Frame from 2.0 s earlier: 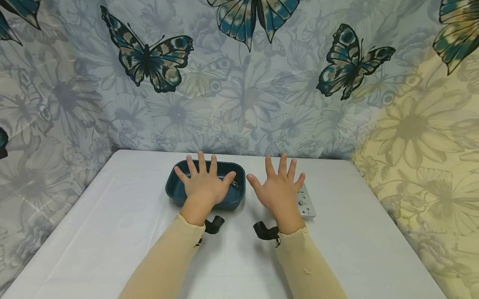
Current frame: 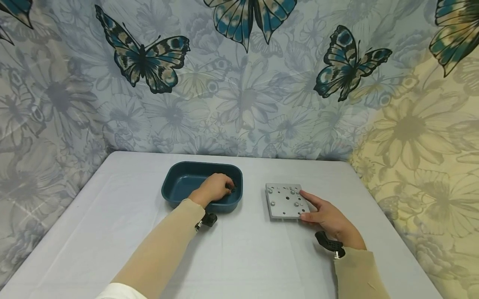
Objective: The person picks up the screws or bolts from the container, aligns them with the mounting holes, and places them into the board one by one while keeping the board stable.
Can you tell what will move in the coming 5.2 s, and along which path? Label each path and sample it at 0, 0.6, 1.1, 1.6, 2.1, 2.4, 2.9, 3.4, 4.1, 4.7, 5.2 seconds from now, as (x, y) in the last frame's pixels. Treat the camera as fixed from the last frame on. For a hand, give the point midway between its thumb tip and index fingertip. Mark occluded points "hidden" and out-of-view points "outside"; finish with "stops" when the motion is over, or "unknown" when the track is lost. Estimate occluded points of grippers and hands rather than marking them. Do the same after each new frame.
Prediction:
large silver bolt: hidden hidden (231, 178) (249, 174) (275, 182) (283, 190) (286, 195) stops
left hand: (239, 191) (239, 191) (239, 174) (256, 169) (283, 181) (291, 189) (295, 194) (294, 196) (254, 164) (232, 183) (233, 183)

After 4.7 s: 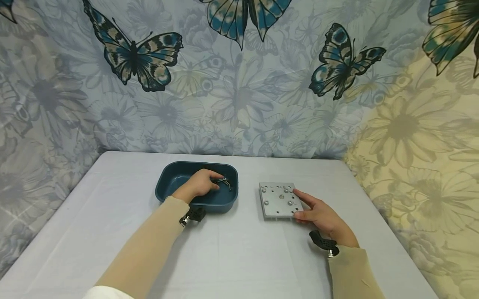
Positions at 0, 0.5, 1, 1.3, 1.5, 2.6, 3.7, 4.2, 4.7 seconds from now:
small silver screw: hidden hidden hidden hidden (224, 183) (225, 175) (272, 192) (278, 204) (278, 205)
left hand: (228, 183) (229, 183) (230, 188) (229, 188) (229, 188) (235, 177) (280, 193) (286, 202) (288, 205)

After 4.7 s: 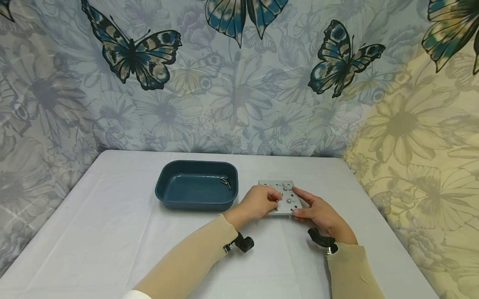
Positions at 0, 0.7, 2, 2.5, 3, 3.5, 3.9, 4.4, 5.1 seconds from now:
small silver screw: hidden hidden hidden hidden hidden hidden hidden (226, 177) (241, 170)
left hand: (287, 203) (287, 205) (236, 187) (237, 190) (237, 193) (236, 194) (237, 194) (236, 174) (249, 170)

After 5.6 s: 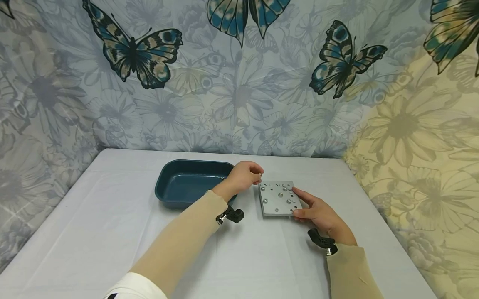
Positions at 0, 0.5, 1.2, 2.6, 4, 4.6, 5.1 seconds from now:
left hand: (269, 175) (273, 177) (274, 180) (230, 183) (235, 189) (237, 193) (235, 194)

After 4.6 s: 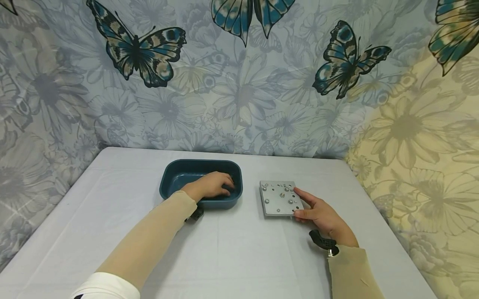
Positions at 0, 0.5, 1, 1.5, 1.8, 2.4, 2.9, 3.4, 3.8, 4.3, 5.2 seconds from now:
small silver screw: hidden hidden (227, 173) (223, 168) (229, 168) (264, 175) (273, 182) (274, 185) stops
left hand: (239, 193) (237, 194) (236, 175) (230, 164) (235, 166) (271, 174) (281, 181) (282, 183) (282, 185) (280, 167) (235, 182)

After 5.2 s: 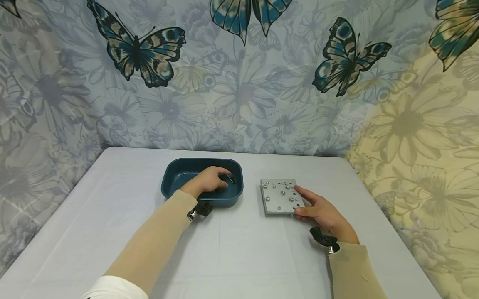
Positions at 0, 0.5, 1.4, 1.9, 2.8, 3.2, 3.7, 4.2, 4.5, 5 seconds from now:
small silver screw: (231, 179) (230, 180) (228, 182) (227, 181) (224, 172) (229, 169) (252, 173) (283, 192) (291, 200) (293, 204)
left hand: (236, 180) (238, 185) (237, 189) (237, 190) (232, 173) (237, 169) (259, 173) (291, 193) (299, 200) (301, 202)

